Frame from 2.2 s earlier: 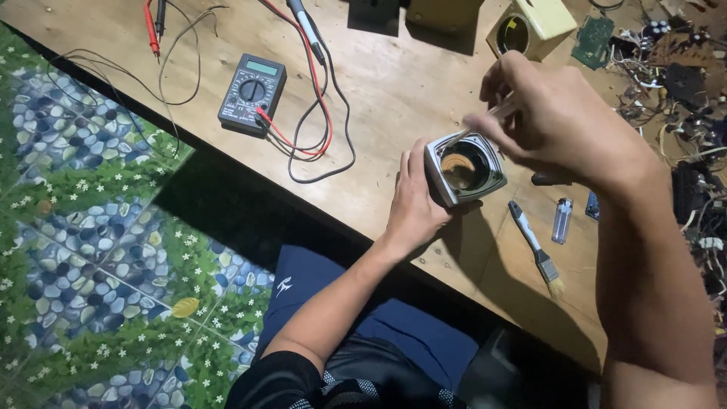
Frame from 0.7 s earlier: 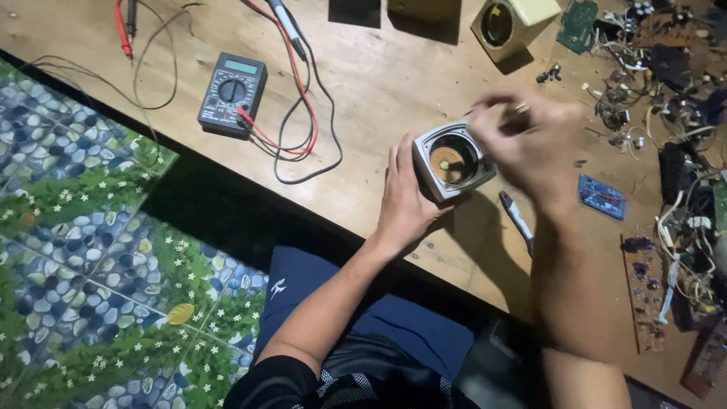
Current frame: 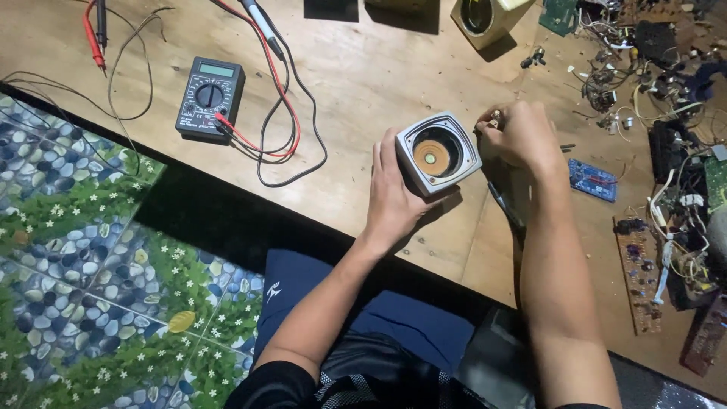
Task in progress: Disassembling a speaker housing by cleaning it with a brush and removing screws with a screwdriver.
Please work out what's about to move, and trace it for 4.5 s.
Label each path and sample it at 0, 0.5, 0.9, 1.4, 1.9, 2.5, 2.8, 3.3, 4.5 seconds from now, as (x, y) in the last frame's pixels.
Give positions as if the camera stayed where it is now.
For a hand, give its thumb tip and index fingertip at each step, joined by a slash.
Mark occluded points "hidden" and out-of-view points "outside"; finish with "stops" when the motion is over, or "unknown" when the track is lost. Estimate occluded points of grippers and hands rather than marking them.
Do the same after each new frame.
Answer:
clear-handled screwdriver: (495, 118) (512, 114) (501, 120) (556, 82) (499, 146) (488, 147) (485, 147) (486, 149) hidden
left hand: (454, 194)/(400, 124) (453, 195)/(400, 127) (458, 195)/(400, 123) (458, 190)/(395, 127) (457, 190)/(395, 125) (459, 190)/(398, 126) (460, 189)/(398, 126) (457, 189)/(396, 125) (441, 181)/(399, 127)
right hand: (482, 127)/(479, 123) (488, 127)/(483, 119) (479, 134)/(479, 133) (529, 77)/(522, 90) (474, 145)/(488, 144) (465, 134)/(483, 135) (462, 133)/(483, 135) (462, 125)/(488, 136) (512, 99)/(493, 135)

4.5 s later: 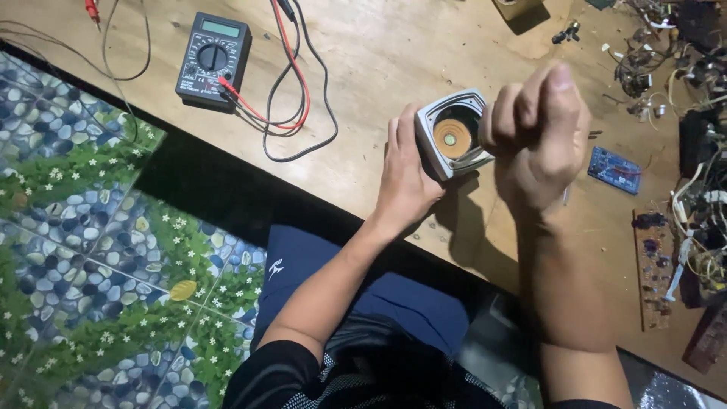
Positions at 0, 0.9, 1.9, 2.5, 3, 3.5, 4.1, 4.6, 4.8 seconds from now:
left hand: (459, 166)/(418, 103) (477, 176)/(414, 103) (477, 175)/(416, 104) (475, 174)/(415, 103) (476, 178)/(414, 102) (463, 166)/(416, 103) (477, 176)/(416, 102) stops
right hand: (560, 76)/(530, 118) (515, 119)/(524, 98) (521, 149)/(507, 124) (507, 154)/(507, 121) (500, 140)/(529, 104) (500, 158)/(499, 124) (512, 147)/(517, 121) (509, 114)/(513, 88) (551, 104)/(523, 91)

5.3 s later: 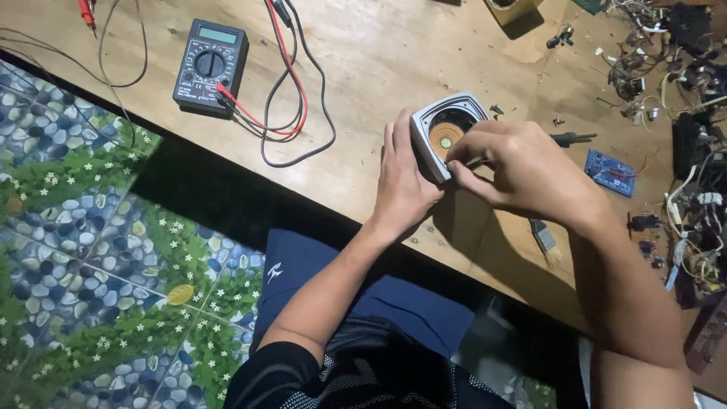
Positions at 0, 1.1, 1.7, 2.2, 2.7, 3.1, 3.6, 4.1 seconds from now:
silver speaker front frame: (453, 134) (455, 135) (455, 136) (456, 136) (459, 137) (461, 135) (459, 135) (542, 91)
small dark screw: (449, 164) (450, 166) (448, 163) (450, 167) (532, 99) (502, 109) hidden hidden
left hand: (451, 166)/(413, 109) (455, 168)/(413, 110) (441, 167)/(415, 110) (453, 167)/(413, 110) (478, 182)/(416, 108) (473, 181)/(419, 107) (425, 170)/(417, 112) (476, 182)/(415, 112)
right hand: (452, 170)/(452, 165) (451, 174)/(454, 168) (447, 171)/(456, 168) (451, 175)/(452, 168) (539, 99)/(532, 94) (505, 116)/(501, 108) (440, 173)/(477, 99) (518, 104)/(558, 66)

